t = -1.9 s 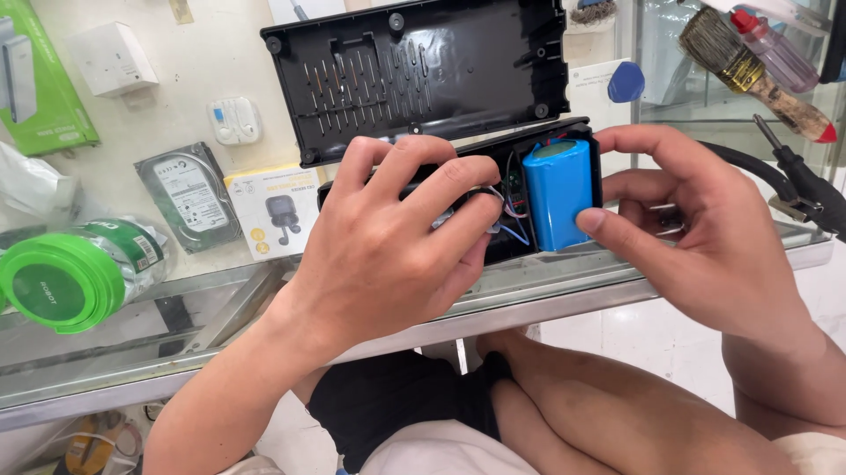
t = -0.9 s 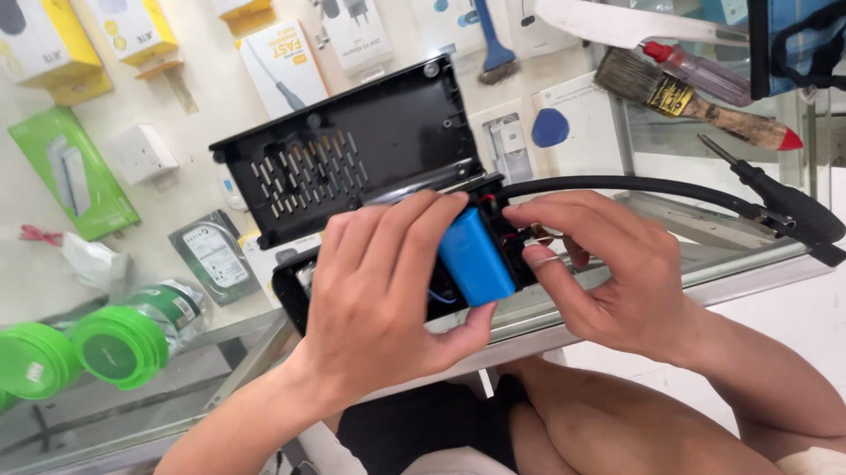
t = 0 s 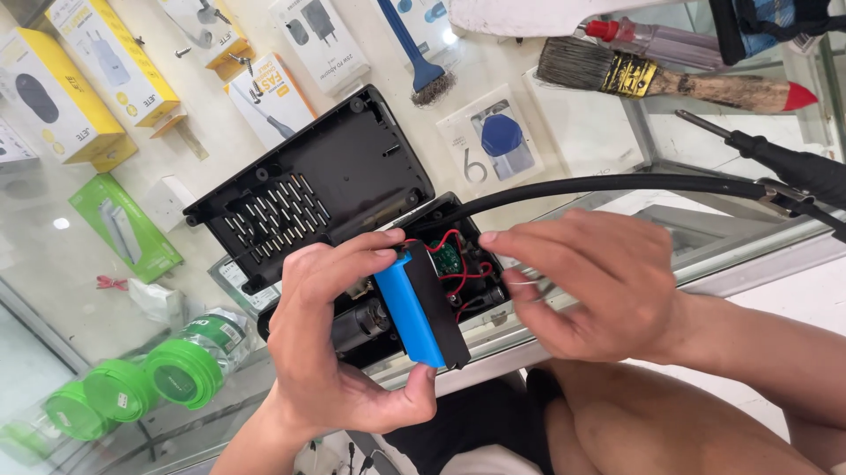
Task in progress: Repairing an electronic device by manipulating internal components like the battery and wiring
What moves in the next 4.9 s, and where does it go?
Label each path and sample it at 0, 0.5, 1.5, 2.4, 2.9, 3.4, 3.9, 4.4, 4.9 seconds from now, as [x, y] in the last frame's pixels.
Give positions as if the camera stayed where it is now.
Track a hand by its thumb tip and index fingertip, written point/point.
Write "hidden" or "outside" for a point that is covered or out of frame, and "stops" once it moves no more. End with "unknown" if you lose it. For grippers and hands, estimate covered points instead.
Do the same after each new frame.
blue battery pack in black holder: [418, 307] [415, 317] [432, 301] [424, 299] [429, 300] [430, 298] [423, 296] [425, 294] [424, 285]
metal tweezers: [526, 281] [542, 298] [522, 293] [530, 272] [521, 287] [518, 273] [498, 265] [510, 275] [522, 284]
left hand: [427, 355]/[386, 263] [415, 364]/[381, 270] [449, 344]/[406, 262] [439, 335]/[401, 257] [442, 342]/[403, 262] [449, 338]/[407, 256] [443, 336]/[402, 254] [447, 335]/[403, 252] [440, 319]/[401, 246]
right hand: [524, 256]/[489, 242] [526, 237]/[492, 244] [486, 265]/[476, 242] [485, 255]/[461, 241] [517, 244]/[467, 258] [493, 254]/[469, 238] [481, 255]/[465, 230] [494, 259]/[483, 252] [514, 260]/[475, 243]

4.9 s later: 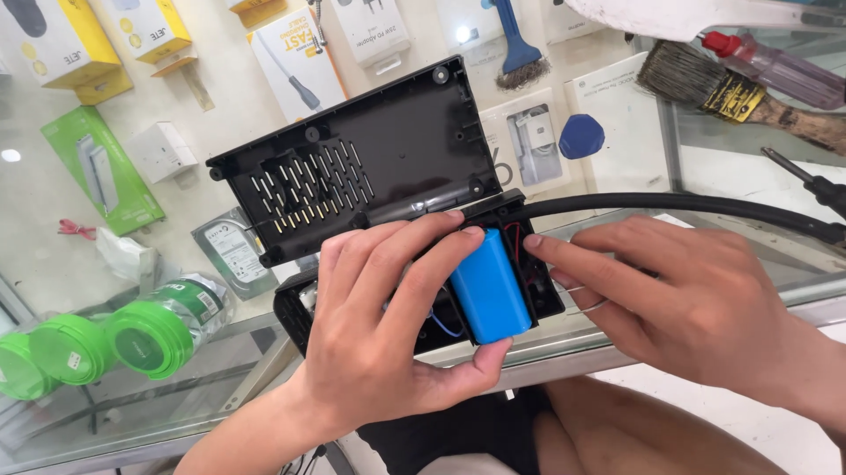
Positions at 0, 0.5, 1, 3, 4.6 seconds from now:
blue battery pack in black holder: [490, 285] [487, 286] [477, 284] hidden [454, 293]
metal tweezers: [584, 298] [598, 322] [577, 339] hidden hidden
left hand: [503, 325]/[471, 238] [510, 353]/[466, 234] [493, 354]/[449, 239] [338, 284]/[346, 253] [355, 295]/[384, 264]
right hand: [577, 271]/[536, 247] [563, 302]/[546, 272] [531, 322]/[525, 299] unknown

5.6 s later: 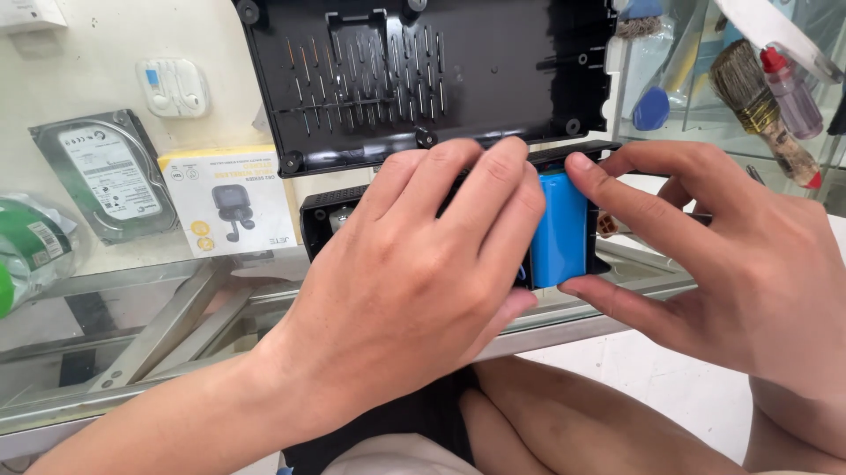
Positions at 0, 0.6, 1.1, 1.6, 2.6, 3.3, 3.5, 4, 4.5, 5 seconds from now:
blue battery pack in black holder: [558, 227] [573, 233] [640, 228] [691, 209] [634, 219] [627, 226] [630, 222] [631, 224] [611, 225] [616, 220]
black air pump body with hose: [456, 231] [456, 231] [455, 234] [451, 240] [441, 236] [443, 231] [445, 229] [458, 236] [443, 235] [437, 232]
metal tweezers: hidden hidden [704, 196] [702, 197] [698, 200] [724, 211] [727, 212] [713, 216] [712, 227] [699, 244]
left hand: [531, 285]/[512, 179] [541, 315]/[549, 167] [482, 242]/[533, 169] [512, 287]/[522, 170] [577, 303]/[515, 306] [570, 261]/[565, 270] [532, 240]/[549, 294] [650, 278]/[648, 261] [651, 286]/[591, 300] [618, 238]/[600, 266]
right hand: [566, 275]/[576, 165] [579, 283]/[601, 170] [674, 288]/[636, 152] [776, 240]/[636, 146] [673, 294]/[652, 150] [636, 287]/[661, 155] [635, 281]/[668, 152] [627, 263]/[650, 162] [608, 303]/[674, 145] [625, 238]/[628, 236]

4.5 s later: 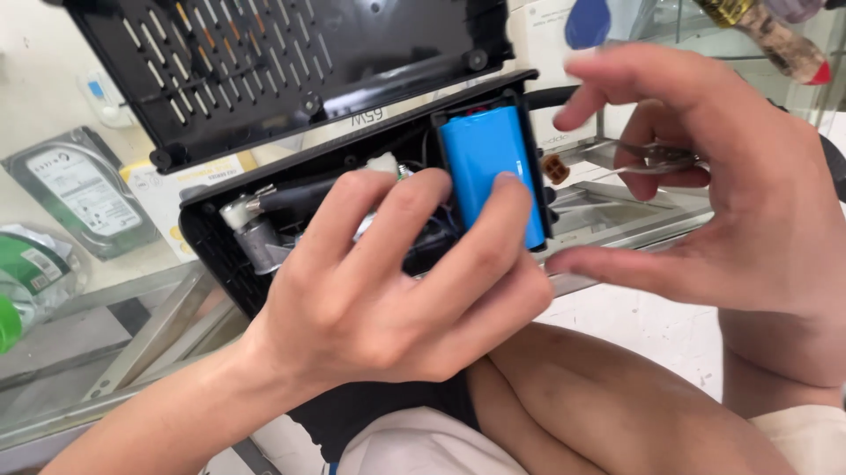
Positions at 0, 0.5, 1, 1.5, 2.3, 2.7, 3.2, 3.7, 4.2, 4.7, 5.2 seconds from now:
blue battery pack in black holder: [492, 178] [506, 172] [493, 181] [502, 176] [485, 178] [482, 178] [467, 178] [457, 181] [472, 175] [473, 170] [477, 175]
black air pump body with hose: [370, 211] [386, 204] [375, 206] [384, 202] [377, 203] stops
metal tweezers: [645, 160] [647, 181] [632, 165] [631, 164] [619, 169] [617, 163] [612, 159] [609, 178] hidden hidden hidden
left hand: [540, 246]/[484, 270] [510, 193]/[503, 227] [472, 251]/[495, 209] [499, 226]/[501, 208] [453, 219]/[519, 177] [504, 251]/[484, 158] [468, 230]/[442, 118] [466, 226]/[431, 117] [470, 227]/[422, 129] [468, 204]/[414, 107] [499, 241]/[427, 111]
right hand: [543, 264]/[589, 65] [558, 187]/[562, 184] [551, 198]/[559, 196] [552, 196]/[559, 189] [546, 194]/[551, 193] [534, 199]/[553, 196] [535, 191]/[546, 181] [543, 171]/[553, 165] [521, 235]/[518, 204] [521, 239]/[510, 217] [514, 248]/[521, 216]

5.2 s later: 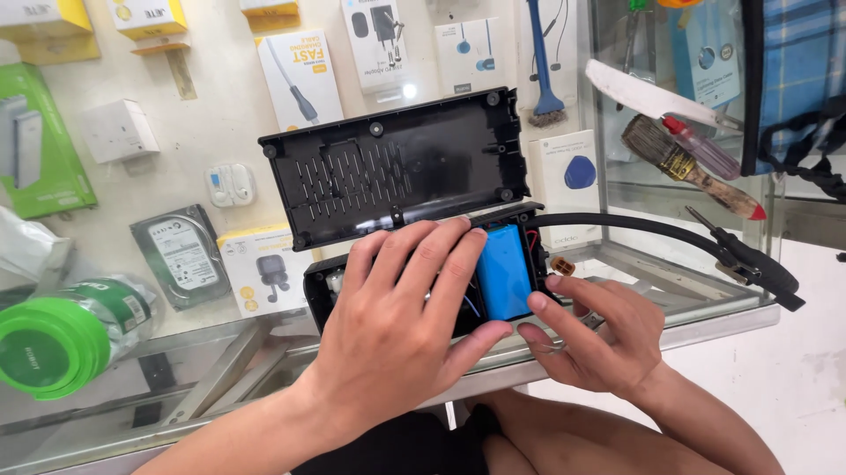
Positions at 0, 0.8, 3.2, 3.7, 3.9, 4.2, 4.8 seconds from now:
left hand: [518, 316]/[478, 235] outside outside [536, 52]/outside [524, 324]/[520, 217] [509, 309]/[505, 226] [517, 305]/[500, 231]
right hand: [529, 326]/[534, 302] [570, 333]/[572, 299] [569, 323]/[570, 293] [564, 324]/[560, 305] [556, 311]/[529, 315] [554, 313]/[524, 315] [578, 318]/[562, 299]

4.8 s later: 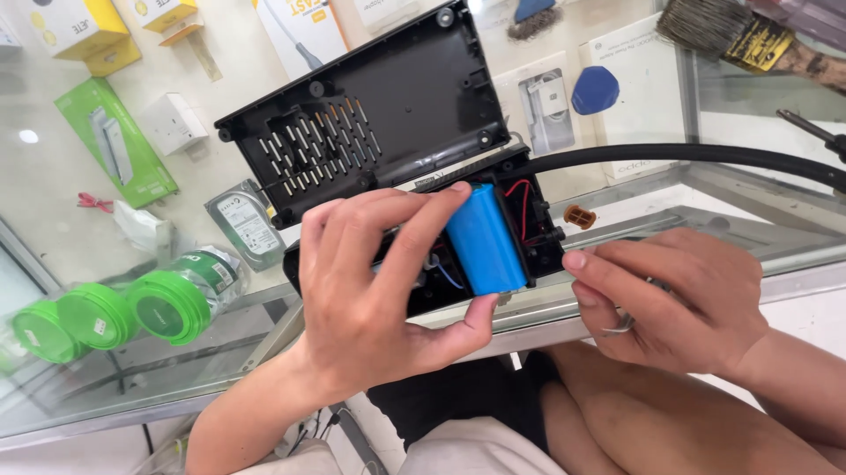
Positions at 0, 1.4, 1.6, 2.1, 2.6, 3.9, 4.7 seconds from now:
metal tweezers: [624, 317] [578, 300] [580, 298] [565, 302] [595, 313] [588, 299] hidden
right hand: [596, 282]/[574, 259] [571, 266]/[547, 250] [591, 263]/[536, 245] [564, 269]/[531, 253] [563, 275]/[551, 263] [567, 271]/[533, 236] [582, 271]/[516, 275]

